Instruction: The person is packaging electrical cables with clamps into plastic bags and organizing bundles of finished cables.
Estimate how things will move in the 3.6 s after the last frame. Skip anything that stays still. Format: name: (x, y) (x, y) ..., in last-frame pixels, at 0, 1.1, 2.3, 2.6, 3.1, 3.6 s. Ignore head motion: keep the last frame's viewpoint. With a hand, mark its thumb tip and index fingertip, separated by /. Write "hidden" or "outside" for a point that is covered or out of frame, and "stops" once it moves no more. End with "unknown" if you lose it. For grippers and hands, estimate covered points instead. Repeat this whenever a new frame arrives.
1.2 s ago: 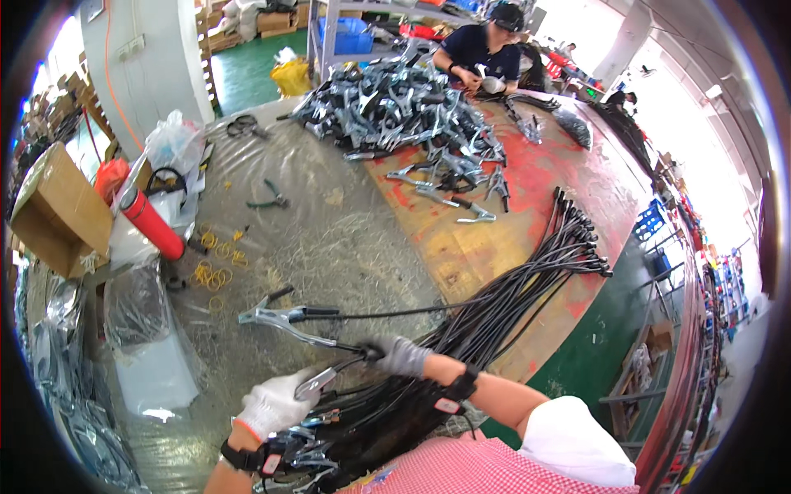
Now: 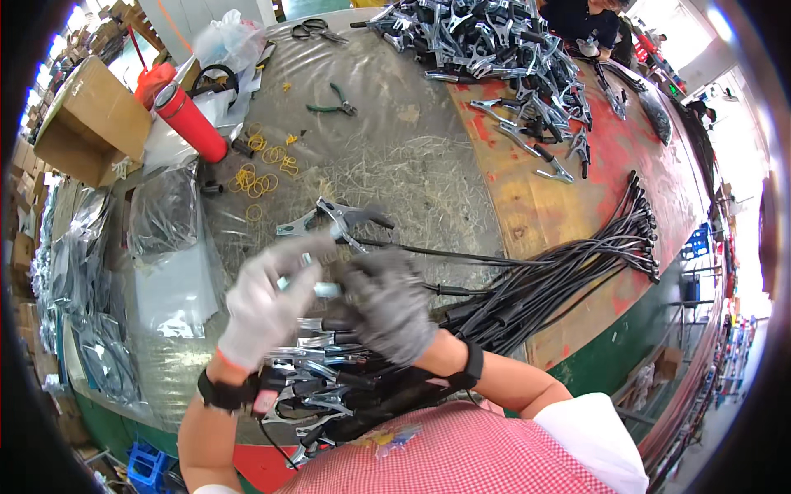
metal clamp with black cable: (321, 284) (344, 255) (316, 194) stops
metal clamp with black cable: hidden hidden (331, 324) (318, 240) stops
left hand: (316, 270)/(320, 246) (328, 253)/(322, 226) (346, 319)/(342, 286) (317, 311)/(304, 274) (321, 324)/(311, 317) (296, 385)/(298, 362)
right hand: (340, 307)/(340, 277) (339, 248)/(331, 221) (343, 345)/(337, 327) (419, 291)/(425, 267) (368, 369)/(368, 350) (351, 364)/(348, 345)

